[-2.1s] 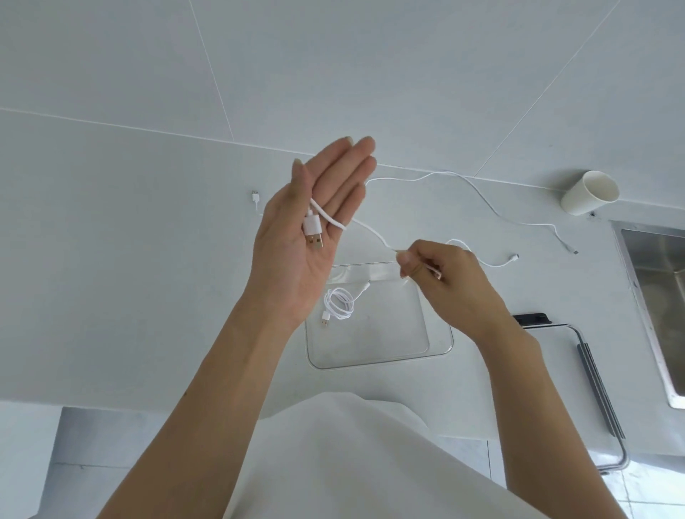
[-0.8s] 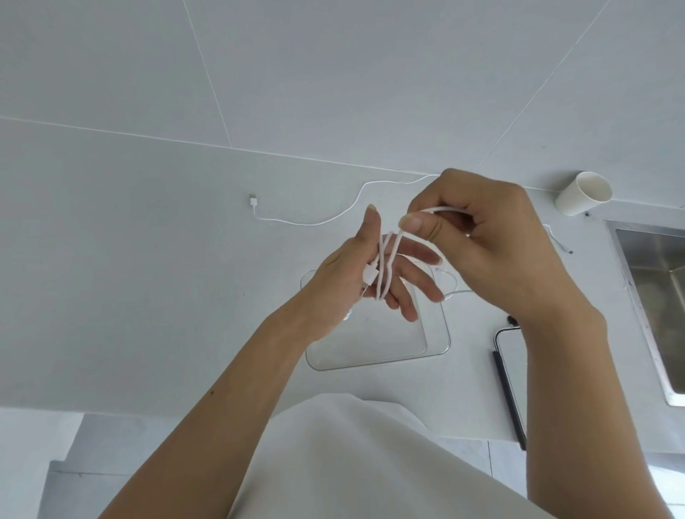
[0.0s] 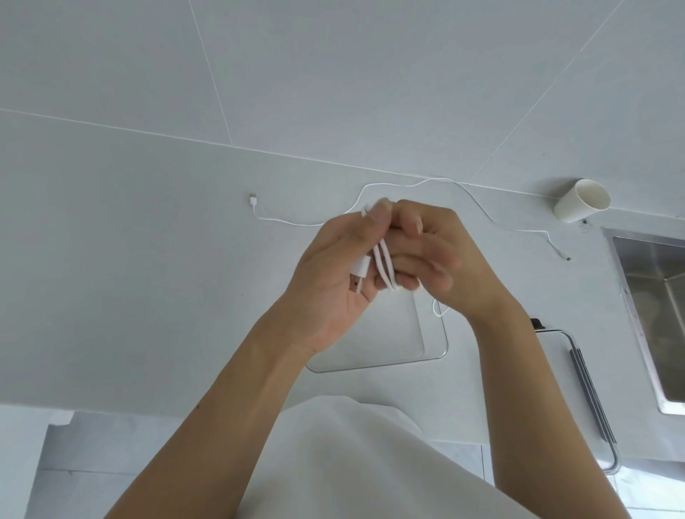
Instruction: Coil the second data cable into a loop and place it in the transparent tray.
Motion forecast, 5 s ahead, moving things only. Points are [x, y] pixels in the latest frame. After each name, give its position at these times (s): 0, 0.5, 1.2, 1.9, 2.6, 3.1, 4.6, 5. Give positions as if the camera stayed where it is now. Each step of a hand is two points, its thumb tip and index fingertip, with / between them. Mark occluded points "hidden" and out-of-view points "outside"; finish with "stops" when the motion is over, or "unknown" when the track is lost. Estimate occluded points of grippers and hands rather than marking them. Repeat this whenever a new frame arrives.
white USB data cable: [384, 263] [321, 215] [369, 254] [380, 283] [347, 228] [334, 240] [342, 243] [349, 222]
left hand: [384, 197]/[423, 232] [292, 173]/[323, 157] [342, 192]/[422, 253] [395, 220]/[446, 266] [332, 188]/[369, 182] [315, 189]/[350, 182] [321, 185]/[395, 189] [324, 174]/[380, 171]
right hand: [386, 232]/[381, 249] [380, 256]/[393, 286] [396, 190]/[404, 218] [391, 192]/[398, 214] [362, 253]/[366, 272] [369, 249]/[380, 272] [361, 246]/[355, 264] [366, 243]/[361, 261]

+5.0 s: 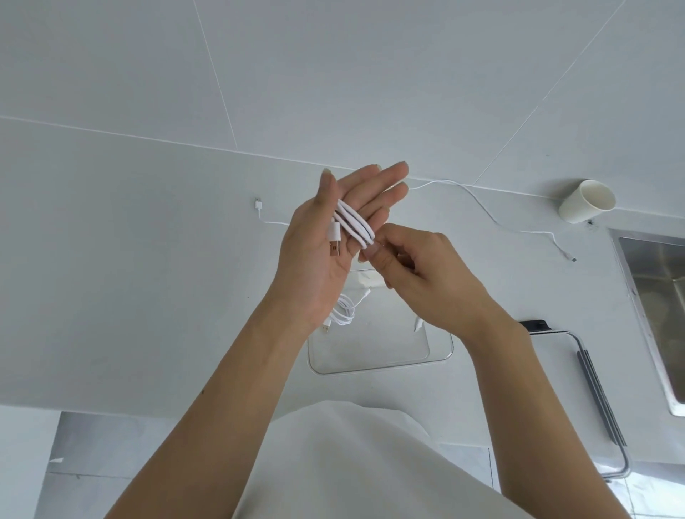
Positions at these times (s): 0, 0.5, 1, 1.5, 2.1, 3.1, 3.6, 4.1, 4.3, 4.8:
white USB data cable: [354, 223] [377, 167] [417, 110] outside outside outside outside outside outside outside
left hand: [330, 175]/[385, 172] [367, 99]/[396, 113] outside/[479, 123] outside unknown
right hand: [371, 243]/[367, 261] [405, 202]/[408, 228] [451, 43]/[453, 91] outside outside outside outside outside outside outside

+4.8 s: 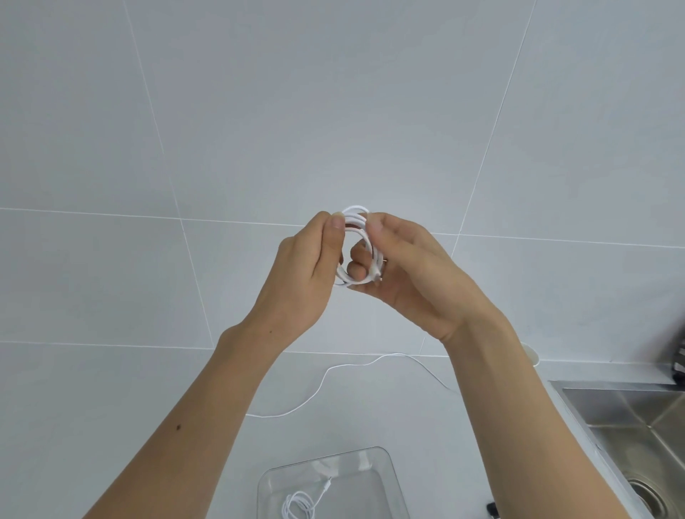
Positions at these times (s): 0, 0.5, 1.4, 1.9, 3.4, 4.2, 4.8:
white USB data cable: [362, 242] [368, 232] [366, 233] [379, 246] [354, 260] [364, 311] [345, 422]
left hand: [337, 216]/[340, 251] [342, 207]/[337, 244] [337, 229]/[361, 224] [345, 231]/[374, 227] [328, 236]/[344, 240] [343, 297]/[353, 295] [326, 419]/[332, 416]
right hand: [355, 231]/[342, 233] [365, 255]/[357, 241] [408, 226]/[396, 237] [414, 216]/[400, 225] [384, 286]/[382, 299] [381, 317]/[373, 314] [361, 421]/[359, 423]

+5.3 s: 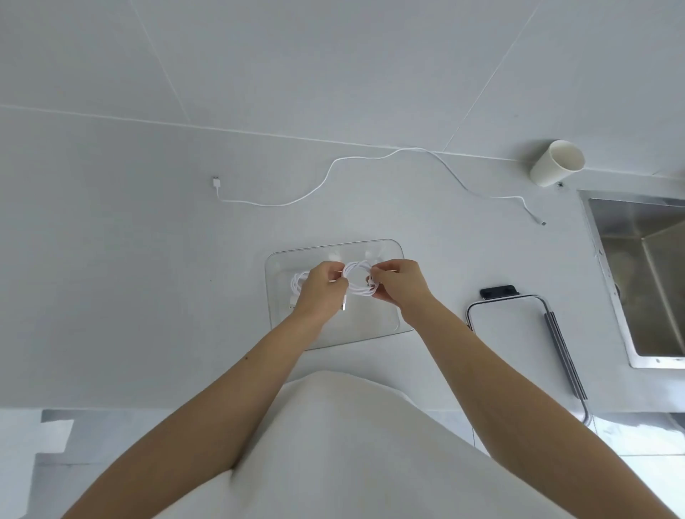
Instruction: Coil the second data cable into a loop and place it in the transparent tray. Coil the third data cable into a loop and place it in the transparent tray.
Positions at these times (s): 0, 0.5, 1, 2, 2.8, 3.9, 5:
white USB data cable: [384, 156] [384, 156] [384, 156] [384, 156] [364, 166] [396, 158] [512, 36]
left hand: [340, 281]/[348, 271] [332, 294]/[346, 292] [340, 292]/[350, 286] [265, 209]/[269, 198] [238, 209]/[238, 204] [241, 1]/[253, 50] unknown
right hand: [377, 277]/[370, 278] [376, 289]/[368, 291] [375, 287]/[377, 281] [309, 207]/[306, 198] [267, 212]/[272, 208] outside unknown

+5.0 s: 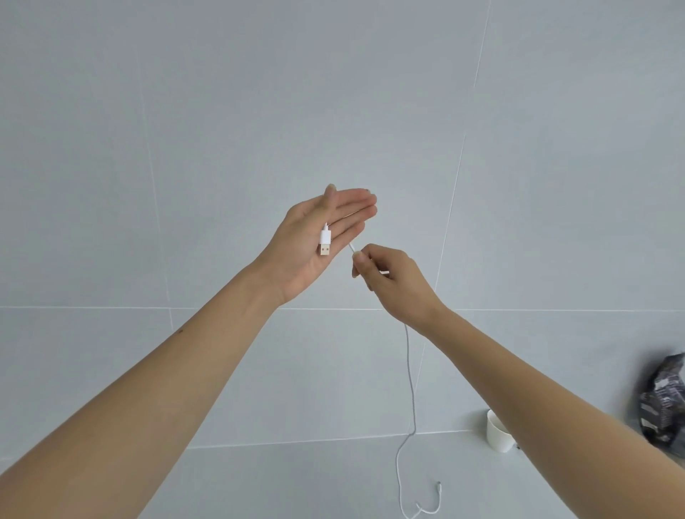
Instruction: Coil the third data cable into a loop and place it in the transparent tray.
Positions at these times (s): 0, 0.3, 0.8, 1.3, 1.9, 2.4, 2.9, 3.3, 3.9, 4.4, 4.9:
white USB data cable: [410, 369] [413, 370] [423, 362] [423, 321] [392, 349] [389, 349] [409, 301] [410, 291] [319, 250] [319, 272] [323, 278]
left hand: [335, 187]/[368, 199] [323, 174]/[355, 185] [342, 217]/[367, 244] [352, 219]/[393, 277] [323, 204]/[360, 217] [292, 201]/[323, 211] [313, 205]/[350, 253] [337, 218]/[356, 276] [295, 203]/[333, 212] [315, 224]/[350, 256] [330, 237]/[350, 294]
right hand: [356, 251]/[357, 278] [351, 267]/[352, 282] [371, 238]/[371, 258] [372, 202]/[374, 219] [346, 260]/[345, 282] [342, 284]/[348, 301] [357, 228]/[361, 255] [345, 213]/[350, 237] [332, 270]/[333, 294] [336, 254]/[336, 278] [337, 229]/[347, 253]

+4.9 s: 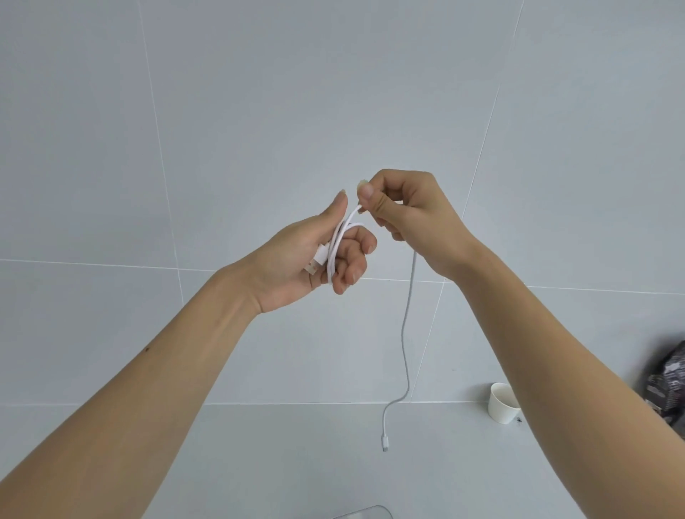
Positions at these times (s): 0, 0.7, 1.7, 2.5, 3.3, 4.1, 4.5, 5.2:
white USB data cable: [336, 244] [323, 218] [336, 268] [325, 234] [339, 288] [341, 386] [350, 453] [342, 505]
left hand: [350, 194]/[370, 257] [310, 180]/[352, 182] [358, 215]/[360, 277] [320, 192]/[348, 201] [323, 219]/[370, 315] [344, 356]/[343, 408] [347, 420]/[340, 469] [323, 462]/[320, 517]
right hand: [357, 187]/[367, 213] [338, 238]/[334, 264] [362, 202]/[368, 227] [340, 256]/[340, 278] [357, 228]/[353, 251] [354, 336]/[353, 361] [355, 403]/[354, 429] [358, 462]/[361, 489]

